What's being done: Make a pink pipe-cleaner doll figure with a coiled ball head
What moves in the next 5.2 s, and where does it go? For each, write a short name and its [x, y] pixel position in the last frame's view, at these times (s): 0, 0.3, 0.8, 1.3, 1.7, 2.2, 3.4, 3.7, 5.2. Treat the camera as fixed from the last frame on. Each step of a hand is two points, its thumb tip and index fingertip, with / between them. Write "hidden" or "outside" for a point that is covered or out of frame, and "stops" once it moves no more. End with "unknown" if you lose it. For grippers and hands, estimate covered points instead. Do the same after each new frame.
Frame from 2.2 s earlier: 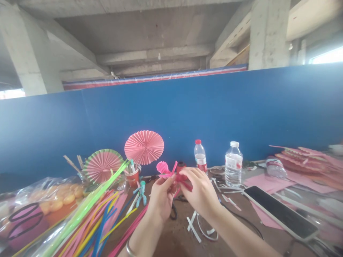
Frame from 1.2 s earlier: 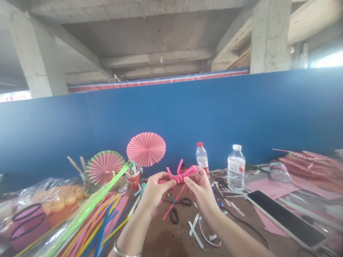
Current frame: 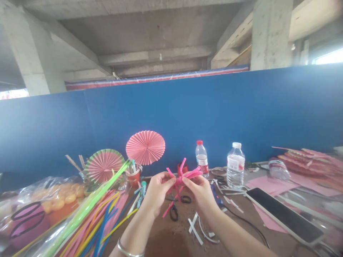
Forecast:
pink pipe-cleaner doll: [179, 179] [179, 179] [179, 180] [179, 180] [178, 178] [177, 178] [178, 181] [178, 181] [182, 189]
left hand: [178, 178]/[177, 179] [178, 177]/[176, 179] [182, 184]/[181, 181] [179, 182]/[179, 181] [177, 181]/[177, 181] [177, 183]/[180, 179] [180, 177]/[179, 178] [178, 178]/[178, 179] [183, 195]/[183, 195]
right hand: [185, 178]/[183, 177] [187, 176]/[184, 176] [183, 180]/[181, 180] [183, 179]/[180, 182] [183, 181]/[180, 184] [183, 183]/[178, 183] [186, 180]/[181, 184] [185, 180]/[181, 184] [189, 185]/[186, 186]

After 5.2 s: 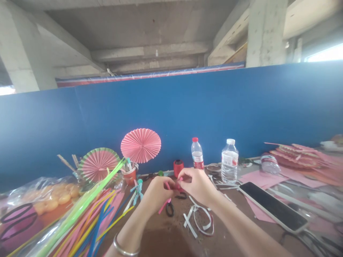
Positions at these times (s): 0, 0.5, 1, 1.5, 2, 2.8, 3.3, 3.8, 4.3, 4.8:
pink pipe-cleaner doll: [176, 186] [171, 179] [170, 179] [170, 181] [168, 183] [161, 208] [172, 190] [173, 197] [176, 199] [177, 199]
left hand: [178, 192]/[178, 192] [174, 179]/[172, 173] [171, 178]/[171, 175] [170, 175]/[169, 176] [168, 173]/[169, 173] [168, 193]/[167, 194] [166, 194]/[172, 198] [172, 202]/[173, 205] [174, 205]/[175, 208] [172, 204]/[171, 205]
right hand: [183, 182]/[180, 183] [179, 187]/[172, 188] [179, 181]/[176, 182] [180, 178]/[174, 178] [175, 183]/[176, 180] [172, 211]/[171, 205] [175, 196]/[175, 196] [175, 197]/[174, 199] [176, 197]/[175, 204] [177, 195]/[177, 199]

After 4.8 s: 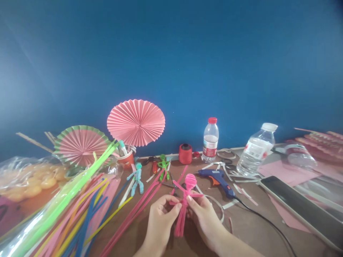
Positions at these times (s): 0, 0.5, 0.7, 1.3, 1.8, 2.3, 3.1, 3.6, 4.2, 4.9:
left hand: [179, 204]/[178, 205] [179, 202]/[175, 198] [178, 201]/[174, 199] [175, 202]/[175, 197] [181, 206]/[179, 197] [182, 204]/[179, 195] [182, 206]/[180, 198] [183, 204]/[182, 199] [179, 198]/[183, 201] [184, 205]/[184, 196]
right hand: [187, 195]/[186, 198] [184, 199]/[183, 197] [184, 198]/[182, 198] [181, 201]/[183, 200] [183, 199]/[184, 201] [183, 200]/[185, 201] [183, 202]/[184, 201] [182, 200]/[183, 198] stops

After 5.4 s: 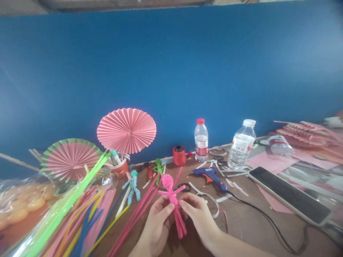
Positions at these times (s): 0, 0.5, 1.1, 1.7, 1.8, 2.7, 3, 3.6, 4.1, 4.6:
pink pipe-cleaner doll: [173, 200] [173, 200] [172, 203] [169, 203] [169, 204] [171, 209] [170, 208] [171, 210] [170, 211] [167, 207]
left hand: [176, 202]/[177, 196] [175, 204]/[176, 198] [179, 209]/[178, 200] [178, 209]/[175, 203] [178, 209]/[176, 203] [179, 215]/[179, 207] [179, 214]/[177, 208] [179, 214]/[176, 207] [178, 212]/[176, 208] [179, 210]/[174, 205]
right hand: [178, 201]/[179, 207] [177, 198]/[181, 207] [178, 200]/[182, 209] [177, 205]/[176, 200] [177, 205]/[176, 201] [182, 205]/[179, 207] [181, 206]/[179, 207] [182, 202]/[185, 207] [182, 202]/[183, 203] [181, 208]/[178, 206]

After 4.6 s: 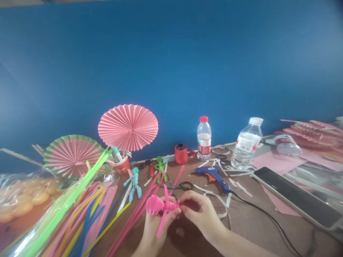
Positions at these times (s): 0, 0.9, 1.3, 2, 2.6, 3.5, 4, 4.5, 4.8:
pink pipe-cleaner doll: [168, 206] [170, 205] [172, 206] [171, 209] [170, 206] [174, 199] [175, 198] [173, 199] [174, 201]
left hand: [180, 209]/[175, 204] [183, 211]/[180, 211] [182, 214]/[181, 216] [184, 216]/[179, 210] [181, 214]/[177, 210] [178, 207]/[175, 197] [176, 203]/[175, 197] [176, 205]/[175, 196] [177, 209]/[176, 200]
right hand: [182, 207]/[179, 205] [186, 208]/[182, 213] [185, 212]/[183, 222] [183, 207]/[182, 211] [182, 208]/[183, 213] [178, 208]/[183, 210] [180, 209]/[186, 210] [175, 210]/[176, 218] [174, 210]/[184, 219]

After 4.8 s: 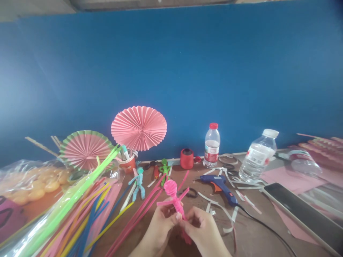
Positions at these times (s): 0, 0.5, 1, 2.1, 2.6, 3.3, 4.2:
pink pipe-cleaner doll: [178, 206] [181, 206] [184, 206] [183, 207] [186, 207] [185, 206] [185, 210]
left hand: [181, 215]/[180, 205] [184, 211]/[185, 203] [185, 210]/[182, 193] [185, 211]/[182, 198] [186, 211]/[181, 208] [186, 211]/[184, 200] [190, 220]/[187, 202]
right hand: [178, 216]/[187, 226] [191, 204]/[191, 192] [191, 200]/[189, 201] [192, 200]/[190, 200] [192, 197]/[196, 187] [193, 198]/[197, 202] [190, 202]/[194, 205]

